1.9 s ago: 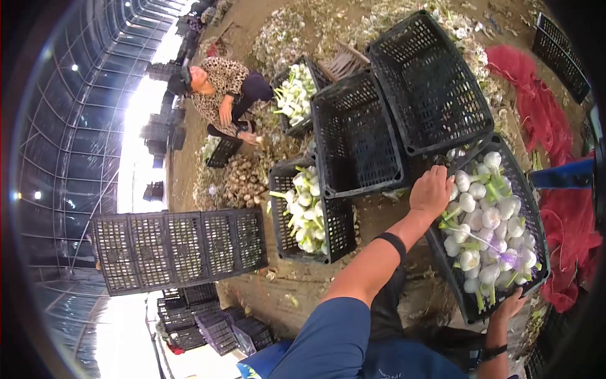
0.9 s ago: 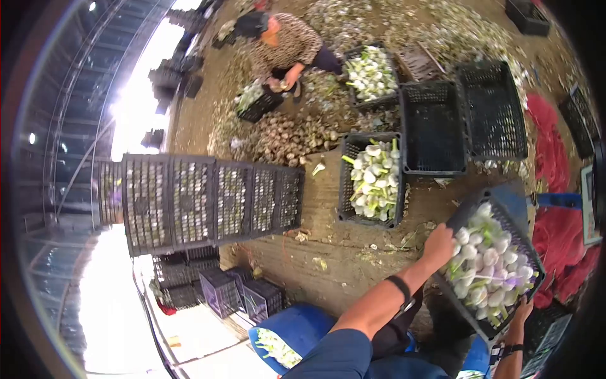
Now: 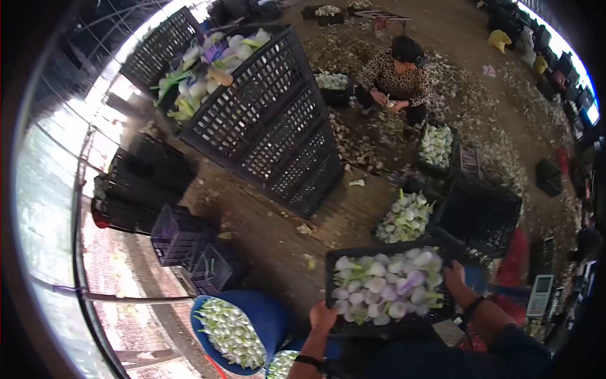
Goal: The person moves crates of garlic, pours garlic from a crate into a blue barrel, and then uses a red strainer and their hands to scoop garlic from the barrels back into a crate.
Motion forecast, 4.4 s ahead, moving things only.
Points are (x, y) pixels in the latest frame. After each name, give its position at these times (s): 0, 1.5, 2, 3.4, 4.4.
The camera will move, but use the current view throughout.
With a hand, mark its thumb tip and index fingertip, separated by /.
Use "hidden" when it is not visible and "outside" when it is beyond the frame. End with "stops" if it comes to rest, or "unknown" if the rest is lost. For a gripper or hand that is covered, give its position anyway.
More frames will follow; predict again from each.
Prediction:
black garlic crate with purple ribbon: (389, 288) (341, 216) (345, 207) stops
left hand: (338, 308)/(328, 306) (321, 248)/(319, 252) (325, 238)/(324, 241) (348, 298)/(341, 298) (358, 361)/(359, 363)
right hand: (445, 269)/(447, 264) (358, 186)/(358, 183) (357, 176)/(357, 176) (405, 263)/(404, 264) (435, 249)/(436, 252)

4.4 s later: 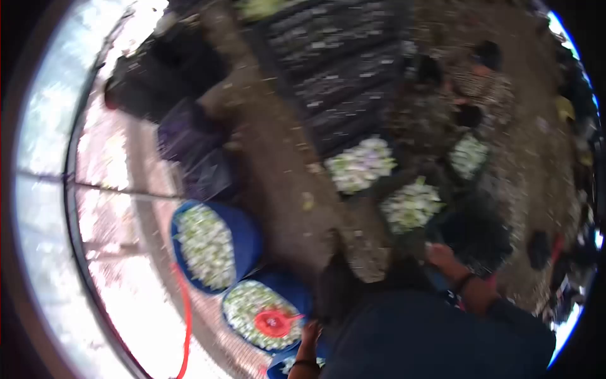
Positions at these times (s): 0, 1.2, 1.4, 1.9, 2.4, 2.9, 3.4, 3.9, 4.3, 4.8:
red plastic strainer: (275, 322) (275, 322) (275, 322) (275, 322) (275, 322) (275, 322) (274, 321) (268, 327) (266, 320) (377, 218)

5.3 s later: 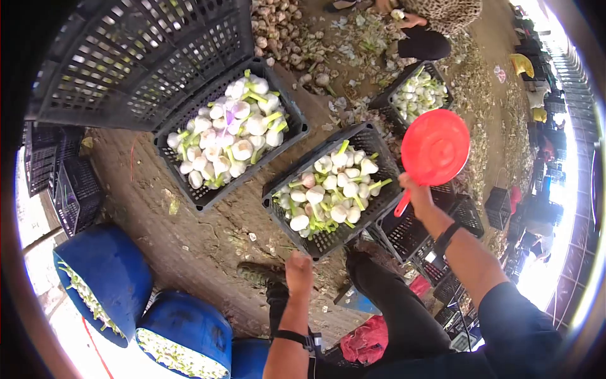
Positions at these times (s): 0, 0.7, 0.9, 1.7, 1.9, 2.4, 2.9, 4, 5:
black perforated plastic crate: (332, 190) (326, 209) (324, 232) (279, 364) outside outside hidden outside hidden
red plastic strainer: (435, 149) (401, 138) (401, 155) hidden hidden hidden hidden hidden hidden
left hand: (305, 257)/(296, 251) (281, 255)/(278, 254) (277, 286)/(279, 287) outside outside outside unknown
right hand: (405, 178)/(403, 176) (394, 165)/(391, 164) (397, 180)/(389, 178) (402, 355)/(378, 342) unknown

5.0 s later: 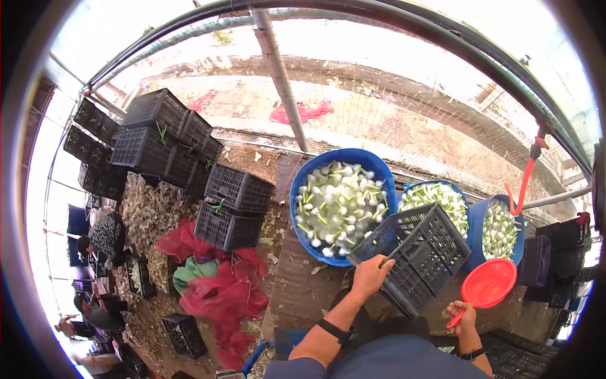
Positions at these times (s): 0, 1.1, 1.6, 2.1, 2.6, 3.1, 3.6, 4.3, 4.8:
black perforated plastic crate: (412, 258) (361, 322) (341, 353) (359, 357) outside outside outside outside outside
red plastic strainer: (489, 284) (438, 248) (324, 350) (321, 354) outside outside outside outside (343, 376)
left hand: (392, 261)/(388, 263) (373, 349)/(369, 348) (373, 369)/(369, 367) (372, 369)/(370, 370) outside outside outside outside outside
right hand: (464, 303)/(457, 303) (429, 284)/(428, 287) (349, 362)/(356, 357) (354, 363)/(353, 353) outside outside outside outside/(346, 378) (360, 377)/(358, 373)

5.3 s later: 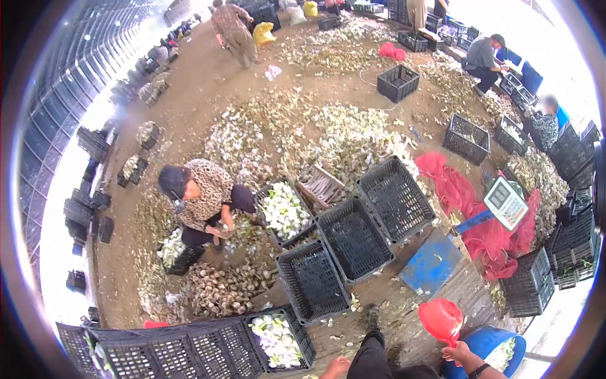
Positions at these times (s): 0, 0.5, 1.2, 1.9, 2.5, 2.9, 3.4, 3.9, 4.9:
red plastic strainer: (441, 320) (459, 362) (455, 352) (430, 371) outside outside outside outside hidden
left hand: (353, 358)/(349, 356) outside outside (297, 367)/(299, 364) outside/(330, 378) (391, 367)/(390, 365) (400, 355)/(400, 352) outside unknown
right hand: (442, 352)/(445, 351) outside (453, 373)/(457, 374) outside outside outside outside outside unknown

